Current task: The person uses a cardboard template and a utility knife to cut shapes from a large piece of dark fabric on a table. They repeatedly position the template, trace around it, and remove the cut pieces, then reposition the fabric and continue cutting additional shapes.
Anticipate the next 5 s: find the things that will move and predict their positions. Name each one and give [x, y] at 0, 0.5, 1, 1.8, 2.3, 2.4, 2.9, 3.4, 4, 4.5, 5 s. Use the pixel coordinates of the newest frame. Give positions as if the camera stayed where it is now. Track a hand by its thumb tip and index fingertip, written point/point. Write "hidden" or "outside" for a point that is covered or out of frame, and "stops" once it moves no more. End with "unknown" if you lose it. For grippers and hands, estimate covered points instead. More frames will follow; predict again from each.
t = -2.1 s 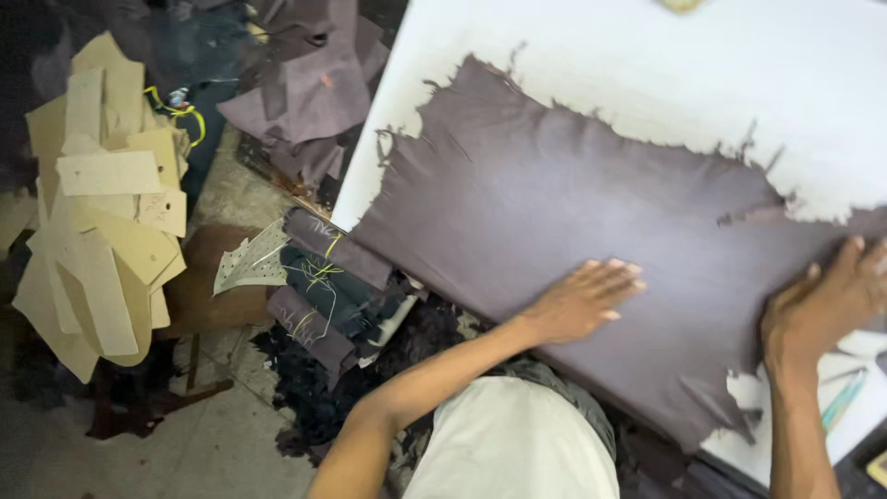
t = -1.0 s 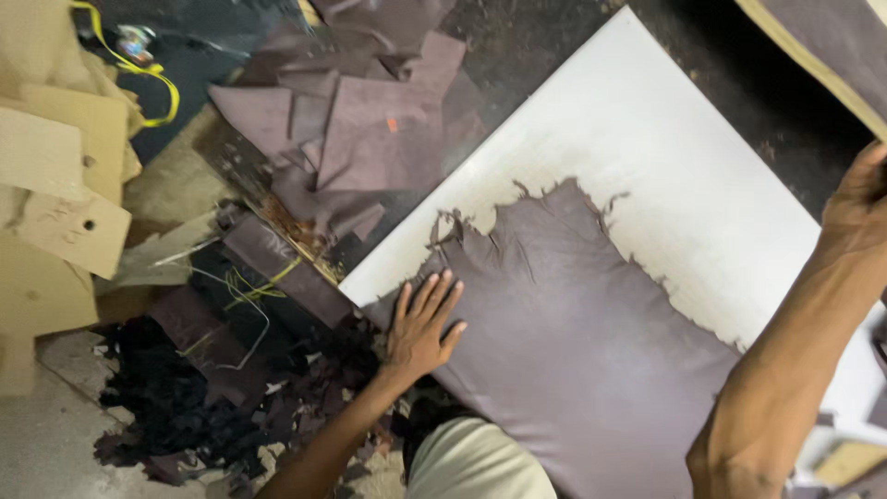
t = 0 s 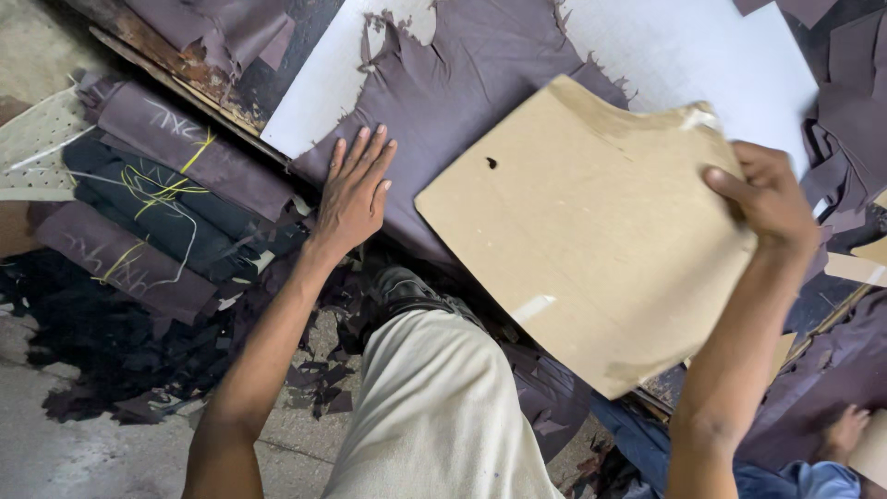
large cardboard template: [589, 229] [554, 196] [589, 232] [585, 229] [560, 185] [561, 185] [538, 179] [529, 117] [534, 147] [516, 181] [502, 183]
large ragged dark purple leather hide: [478, 111] [478, 111] [478, 111] [478, 111] [478, 111] [478, 111] [478, 111] [478, 111] [624, 193] [516, 177] [467, 148]
left hand: [385, 185]/[389, 146] [391, 195]/[407, 162] [442, 191]/[448, 155] [427, 178]/[430, 170] [441, 176]/[449, 137] [439, 175]/[447, 136] [459, 194]/[464, 130] [471, 202]/[488, 136] [468, 199]/[479, 131] [492, 160]/[492, 111] [524, 143]/[527, 75]
right hand: [703, 178]/[705, 177] [613, 279]/[627, 273] [607, 327]/[639, 334] [611, 334]/[631, 345] [627, 308]/[629, 306] [626, 306]/[627, 305] [633, 300]/[632, 302] [622, 327]/[631, 316] [654, 317]/[657, 328] [602, 132]/[626, 122] [592, 17]/[600, 23]

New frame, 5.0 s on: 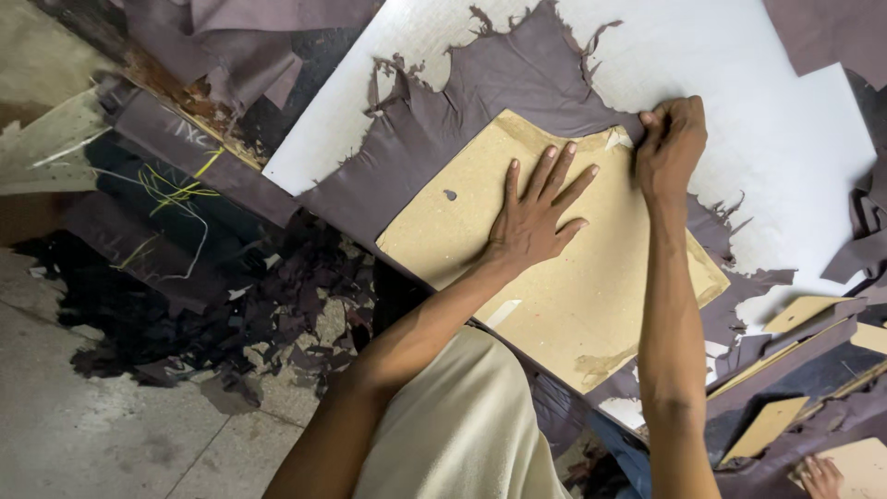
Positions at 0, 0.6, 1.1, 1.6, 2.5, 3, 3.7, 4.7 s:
large cardboard template: [554, 249] [554, 249] [554, 249] [554, 249] [554, 249] [554, 249] [541, 237] [554, 250]
large ragged dark purple leather hide: [527, 222] [529, 196] [529, 211] [530, 215] [569, 244] [581, 268] [550, 241] [550, 241]
left hand: [585, 224]/[593, 167] [598, 202]/[610, 149] [603, 205]/[613, 150] [607, 211]/[619, 158] [640, 397]/[661, 370] [623, 386]/[652, 368] [433, 282]/[441, 234] [457, 304]/[446, 235]
right hand: [655, 114]/[663, 121] [634, 92]/[647, 109] [620, 103]/[640, 118] [637, 92]/[650, 110] [643, 414]/[635, 430] [634, 425]/[631, 440] [569, 407]/[596, 399] [601, 422]/[620, 418]

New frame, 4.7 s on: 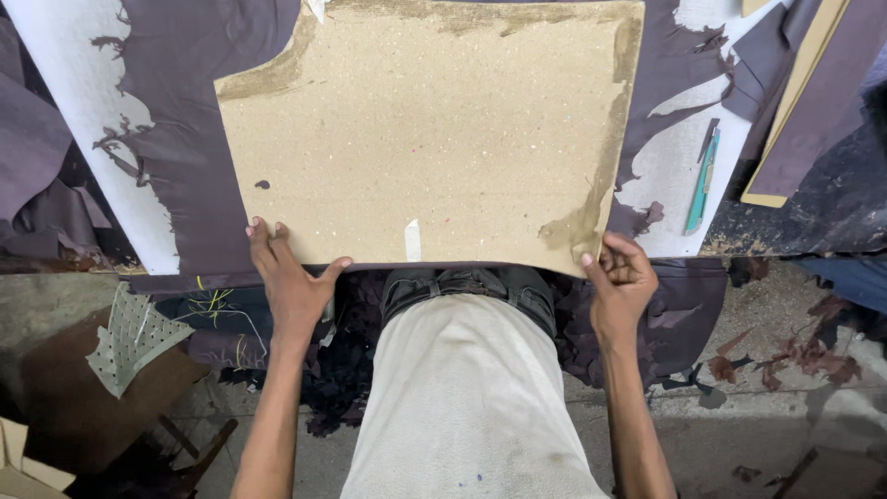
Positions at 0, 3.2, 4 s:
large cardboard template: [430, 136] [340, 196] [385, 121]
left hand: [347, 264]/[277, 229] [440, 268]/[428, 249] [486, 250]/[436, 197]

